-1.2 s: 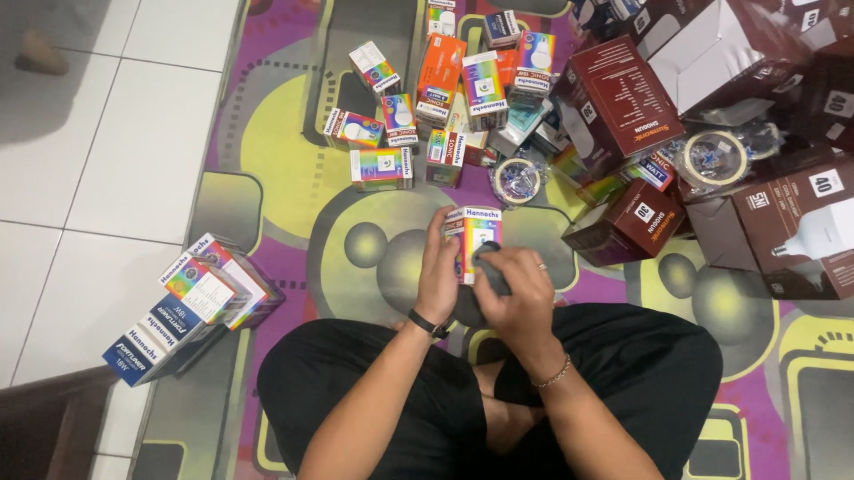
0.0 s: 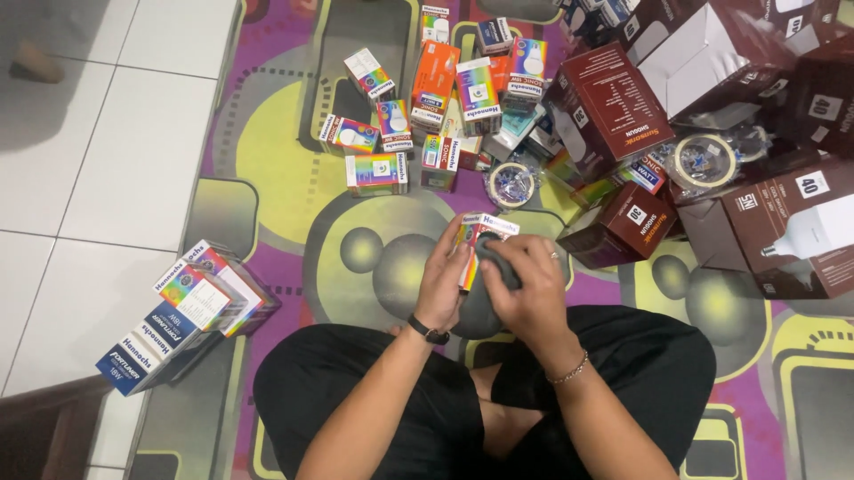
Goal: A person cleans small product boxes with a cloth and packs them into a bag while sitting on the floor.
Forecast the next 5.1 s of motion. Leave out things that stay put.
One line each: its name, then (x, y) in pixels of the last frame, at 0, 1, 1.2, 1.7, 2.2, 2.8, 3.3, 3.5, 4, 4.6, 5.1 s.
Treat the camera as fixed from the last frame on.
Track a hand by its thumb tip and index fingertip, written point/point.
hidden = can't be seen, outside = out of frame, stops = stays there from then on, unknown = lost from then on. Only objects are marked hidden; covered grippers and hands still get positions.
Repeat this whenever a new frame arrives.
rainbow Hannochs light bulb box: (483, 249) (478, 248) (474, 246) (480, 246) (483, 231) (491, 234) (475, 232) (481, 232) (485, 258) (481, 254) (478, 246)
dark gray cloth: (486, 293) (482, 293) (479, 305) (481, 294) (489, 282) (504, 273) (507, 281) (540, 273) (528, 274) (504, 280) (498, 290)
left hand: (464, 241)/(459, 214) (452, 238)/(451, 214) (446, 237)/(445, 213) (473, 248)/(465, 220) (481, 251)/(453, 203) (493, 264)/(469, 208) (472, 273)/(444, 209) (474, 272)/(456, 211) (488, 276)/(482, 228) (485, 272)/(477, 229) (480, 266)/(477, 227)
right hand: (483, 260)/(488, 244) (477, 261)/(480, 248) (480, 278)/(482, 266) (483, 270)/(484, 258) (490, 254)/(492, 245) (505, 229)/(506, 218) (529, 245)/(528, 237) (626, 216)/(608, 206) (513, 257)/(514, 247) (486, 265)/(490, 253) (484, 271)/(486, 262)

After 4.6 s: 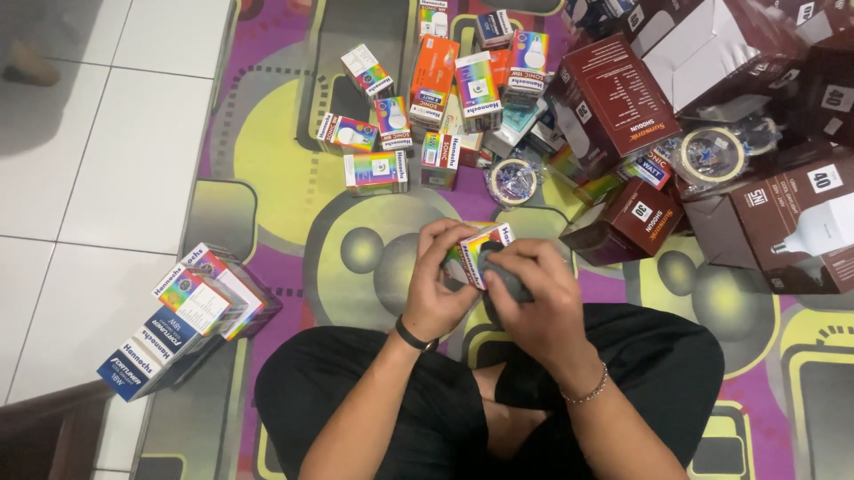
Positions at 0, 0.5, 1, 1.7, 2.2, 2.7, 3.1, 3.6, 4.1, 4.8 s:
rainbow Hannochs light bulb box: (480, 257) (478, 249) (485, 260) (488, 252) (480, 262) (465, 255) (466, 253) (458, 245) (460, 243) (463, 236)
dark gray cloth: (504, 284) (498, 294) (514, 292) (519, 280) (518, 271) (501, 280) (500, 291) (504, 283) (496, 284) (483, 297)
left hand: (486, 275)/(476, 231) (479, 269)/(476, 229) (491, 276)/(486, 242) (489, 259)/(464, 207) (473, 255)/(472, 213) (489, 272)/(454, 212) (487, 274)/(450, 213) (446, 252)/(445, 227) (451, 244)/(445, 221) (475, 255)/(434, 206)
right hand: (486, 268)/(489, 256) (484, 275)/(486, 266) (517, 256)/(516, 248) (540, 211)/(537, 198) (519, 235)/(524, 224) (496, 250)/(500, 240) (503, 240)/(505, 233) (514, 247)/(520, 236) (499, 253)/(512, 242) (493, 242)/(499, 231)

